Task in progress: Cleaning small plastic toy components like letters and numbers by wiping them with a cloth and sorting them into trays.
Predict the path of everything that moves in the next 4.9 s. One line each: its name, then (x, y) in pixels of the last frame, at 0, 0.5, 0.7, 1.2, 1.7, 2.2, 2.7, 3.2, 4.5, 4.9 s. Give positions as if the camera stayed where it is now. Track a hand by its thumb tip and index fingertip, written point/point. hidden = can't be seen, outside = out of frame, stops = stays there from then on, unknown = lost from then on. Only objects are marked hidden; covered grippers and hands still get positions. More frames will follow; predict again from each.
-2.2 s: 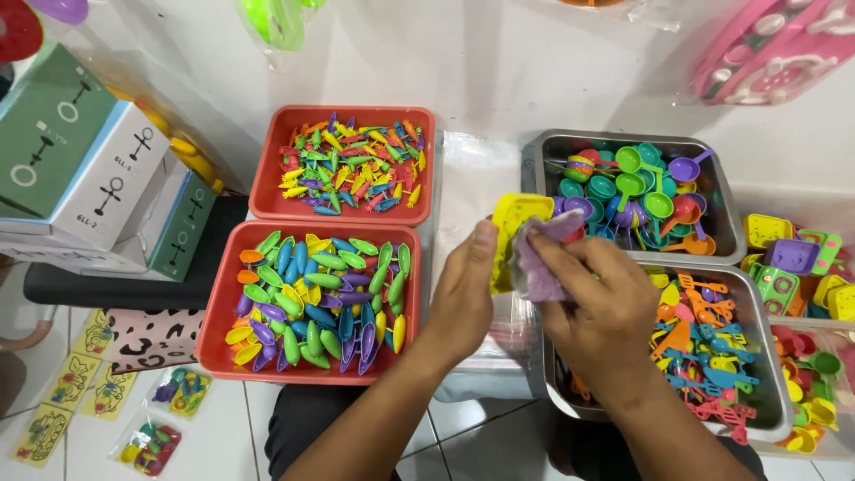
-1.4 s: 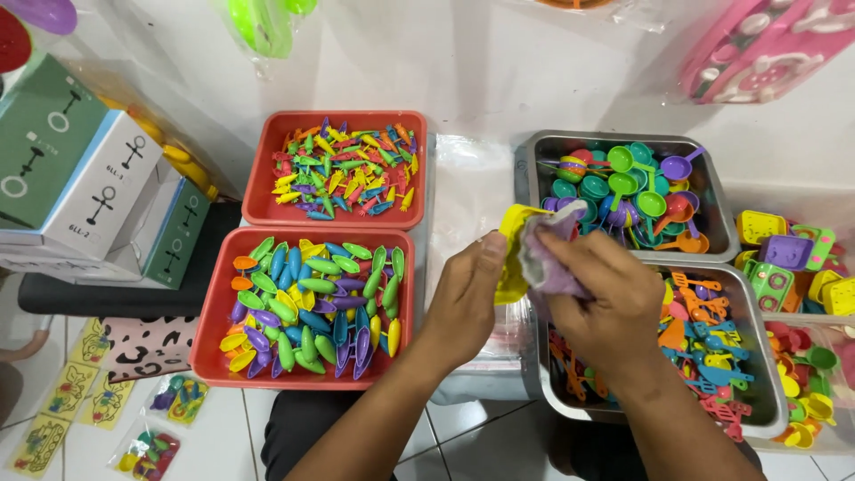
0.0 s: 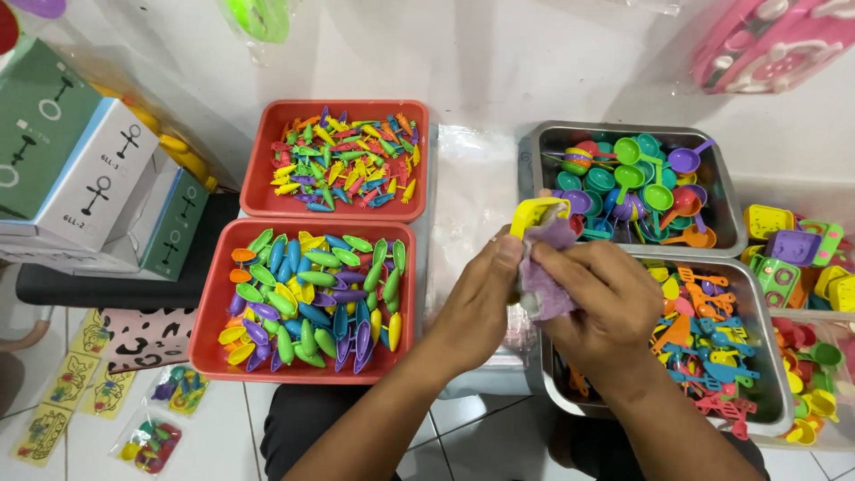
purple and grey cloth: (546, 267) (526, 273) (555, 267) (561, 245) (558, 255) (513, 244) (463, 291) (485, 268) (578, 260) (567, 261)
yellow toy stove with green burners: (532, 230) (510, 217) (499, 232) (505, 247) (524, 294) (461, 224) (424, 224) (474, 221) hidden hidden
left hand: (508, 243)/(547, 231) (490, 230)/(518, 199) (520, 236)/(515, 195) (517, 244)/(503, 209) (553, 311)/(542, 279) (468, 219)/(474, 193) (375, 223)/(388, 185) (408, 260)/(481, 190) (588, 263)/(565, 238) (569, 250)/(550, 282)
right hand: (533, 273)/(526, 250) (521, 281)/(518, 256) (558, 254)/(548, 246) (550, 277)/(561, 214) (569, 290)/(542, 237) (503, 298)/(487, 240) (470, 334)/(459, 272) (490, 299)/(483, 236) (582, 256)/(595, 239) (586, 248)/(586, 239)

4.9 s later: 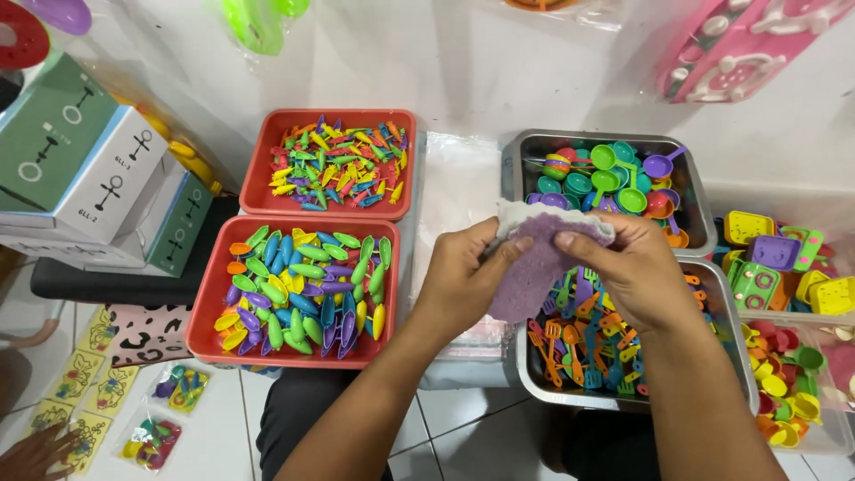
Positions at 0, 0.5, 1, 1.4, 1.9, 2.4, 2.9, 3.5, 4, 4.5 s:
purple and grey cloth: (538, 254) (545, 263) (578, 224) (611, 208) (601, 217) (522, 293) (456, 213) (448, 215) (495, 222) (482, 237)
yellow toy stove with green burners: hidden hidden (497, 255) (490, 253) (453, 229) stops
small yellow toy pot: hidden hidden hidden hidden hidden hidden hidden hidden (657, 271) (514, 234)
left hand: (534, 240)/(518, 270) (529, 245)/(513, 269) (512, 263)/(508, 227) (484, 289)/(478, 253) (477, 224)/(433, 171) (510, 308)/(503, 300) (450, 204)/(449, 166) (437, 208)/(441, 184) (473, 217)/(467, 260) (479, 248)/(496, 238)
right hand: (559, 244)/(559, 236) (548, 254)/(578, 256) (615, 211)/(619, 192) (655, 193)/(664, 183) (647, 205)/(660, 184) (575, 259)/(573, 225) (808, 370)/(812, 366) (745, 361)/(762, 362) (668, 291)/(698, 245) (509, 260)/(518, 213)

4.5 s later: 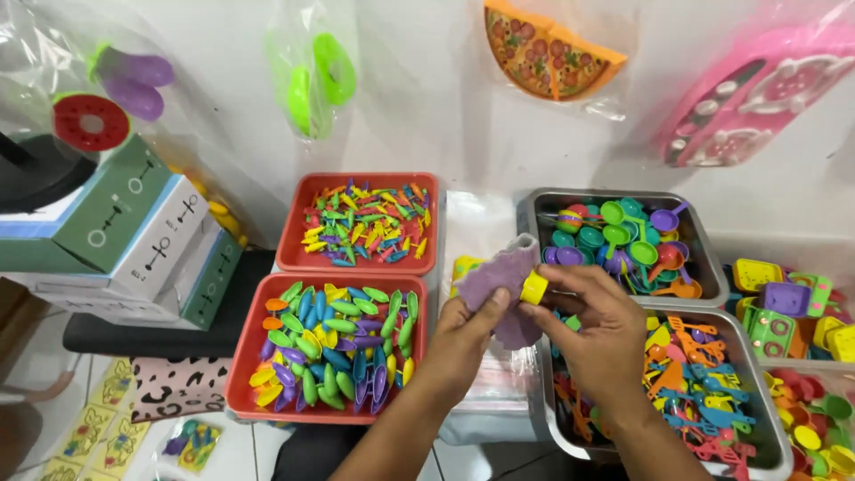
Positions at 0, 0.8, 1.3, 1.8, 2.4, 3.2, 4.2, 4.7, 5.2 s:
purple and grey cloth: (502, 287) (511, 287) (516, 280) (491, 256) (510, 269) (530, 279) (532, 277) (548, 294) (523, 298)
small yellow toy pot: (534, 287) (549, 288) (552, 280) (548, 288) (535, 280) (568, 278) (560, 284) (573, 280) (544, 280)
left hand: (501, 298)/(516, 288) (495, 281)/(523, 280) (537, 301)/(554, 292) (482, 261)/(496, 303) (494, 274)/(515, 290) (527, 287)/(522, 345) (502, 296)/(525, 338) (541, 321)/(551, 280) (548, 309)/(532, 278)
right hand: (529, 311)/(539, 268) (541, 301)/(560, 266) (545, 291)/(560, 261) (541, 296)/(557, 262) (529, 290)/(544, 253) (549, 290)/(583, 263) (544, 293)/(561, 267) (565, 293)/(569, 269) (550, 305)/(542, 272)

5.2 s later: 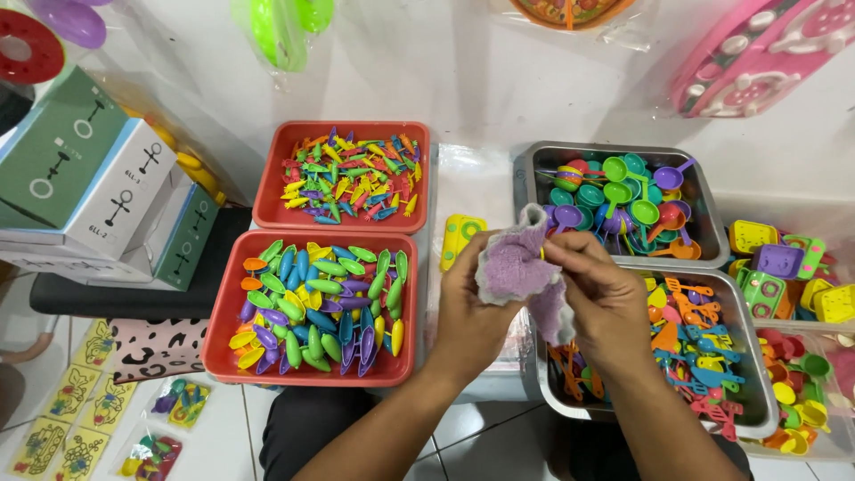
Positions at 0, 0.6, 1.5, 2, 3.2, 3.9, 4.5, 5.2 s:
purple and grey cloth: (521, 271) (536, 275) (509, 262) (431, 224) (386, 215) (457, 229) (451, 234) (488, 248)
yellow toy stove with green burners: (461, 240) (461, 240) (461, 240) hidden (464, 191) (471, 196) stops
small yellow toy pot: (542, 251) (561, 282) (541, 257) (530, 244) (480, 195) hidden hidden (468, 184)
teal toy frying pan: hidden hidden hidden hidden hidden hidden (592, 190) (519, 249)
left hand: (547, 284)/(531, 249) (535, 281)/(545, 267) (525, 272)/(501, 232) (380, 201)/(401, 175) (374, 189)/(388, 188) (455, 217)/(447, 203) (451, 235)/(456, 220) (508, 262)/(512, 260)
right hand: (547, 278)/(541, 243) (565, 263)/(562, 267) (542, 282)/(543, 285) (537, 258)/(536, 262) (473, 226)/(480, 186) (633, 224)/(649, 217) (603, 199)/(609, 194) (539, 267)/(541, 243)

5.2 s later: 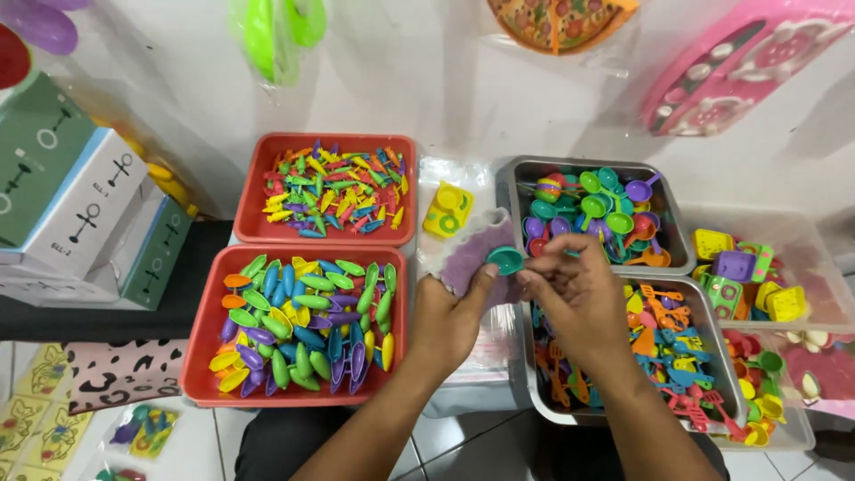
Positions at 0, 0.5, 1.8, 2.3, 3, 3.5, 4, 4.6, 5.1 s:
purple and grey cloth: (476, 261) (503, 264) (505, 260) (512, 266) (543, 315) (499, 260) (482, 250) (483, 260) (360, 226)
teal toy frying pan: (505, 261) (508, 256) (503, 253) (511, 254) (509, 255) (507, 256) (536, 255) (570, 255) (473, 271)
left hand: (496, 274)/(499, 272) (501, 275)/(514, 266) (490, 265)/(504, 270) (514, 271)/(523, 283) (521, 311)/(532, 287) (489, 275)/(498, 283) (465, 262)/(477, 271) (471, 288)/(480, 278) (386, 209)/(382, 198)
right hand: (524, 278)/(525, 255) (527, 290)/(522, 286) (520, 283)/(515, 284) (540, 278)/(525, 287) (562, 329)/(551, 317) (519, 309)/(516, 301) (517, 271)/(518, 288) (559, 255)/(561, 240) (478, 264)/(478, 258)

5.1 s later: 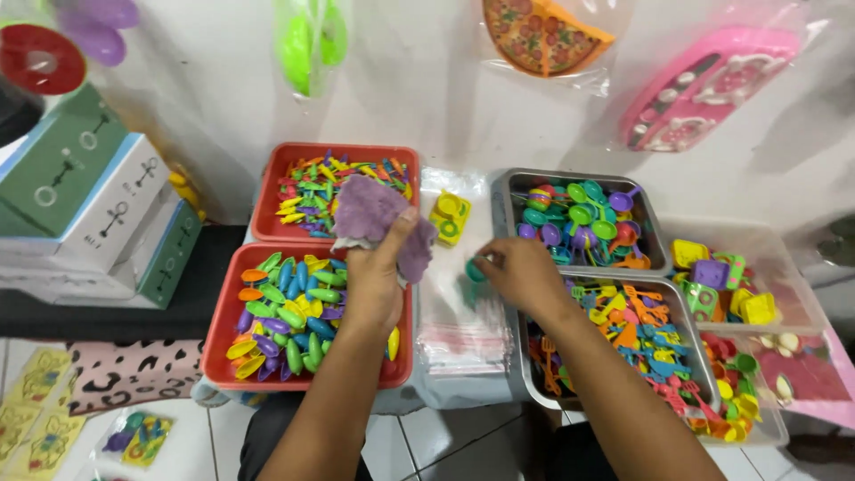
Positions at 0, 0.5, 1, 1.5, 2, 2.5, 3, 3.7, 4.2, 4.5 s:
purple and grey cloth: (382, 224) (416, 232) (445, 237) (462, 240) (495, 271) (514, 268) (524, 303) (532, 300) (532, 287) (533, 281)
teal toy frying pan: (476, 273) (475, 252) stops
orange toy utensil set: hidden hidden hidden (633, 296) (546, 265) (551, 281) (570, 293) (565, 283) (564, 303) (564, 316)
left hand: (407, 208)/(400, 201) (424, 213)/(417, 224) (459, 224)/(437, 207) (471, 240)/(454, 229) (508, 267)/(502, 249) (514, 273)/(513, 264) (491, 342)/(516, 331) (525, 294)/(521, 302) (516, 294)/(515, 299) (530, 276)/(527, 297)
right hand: (481, 265)/(481, 260) (593, 271)/(596, 267) (593, 358)/(594, 314) (635, 305)/(633, 292) (544, 271)/(542, 249) (557, 259)/(565, 245) (557, 263)/(563, 253) (558, 264)/(559, 248) (549, 275)/(543, 262) (549, 280)/(532, 267)

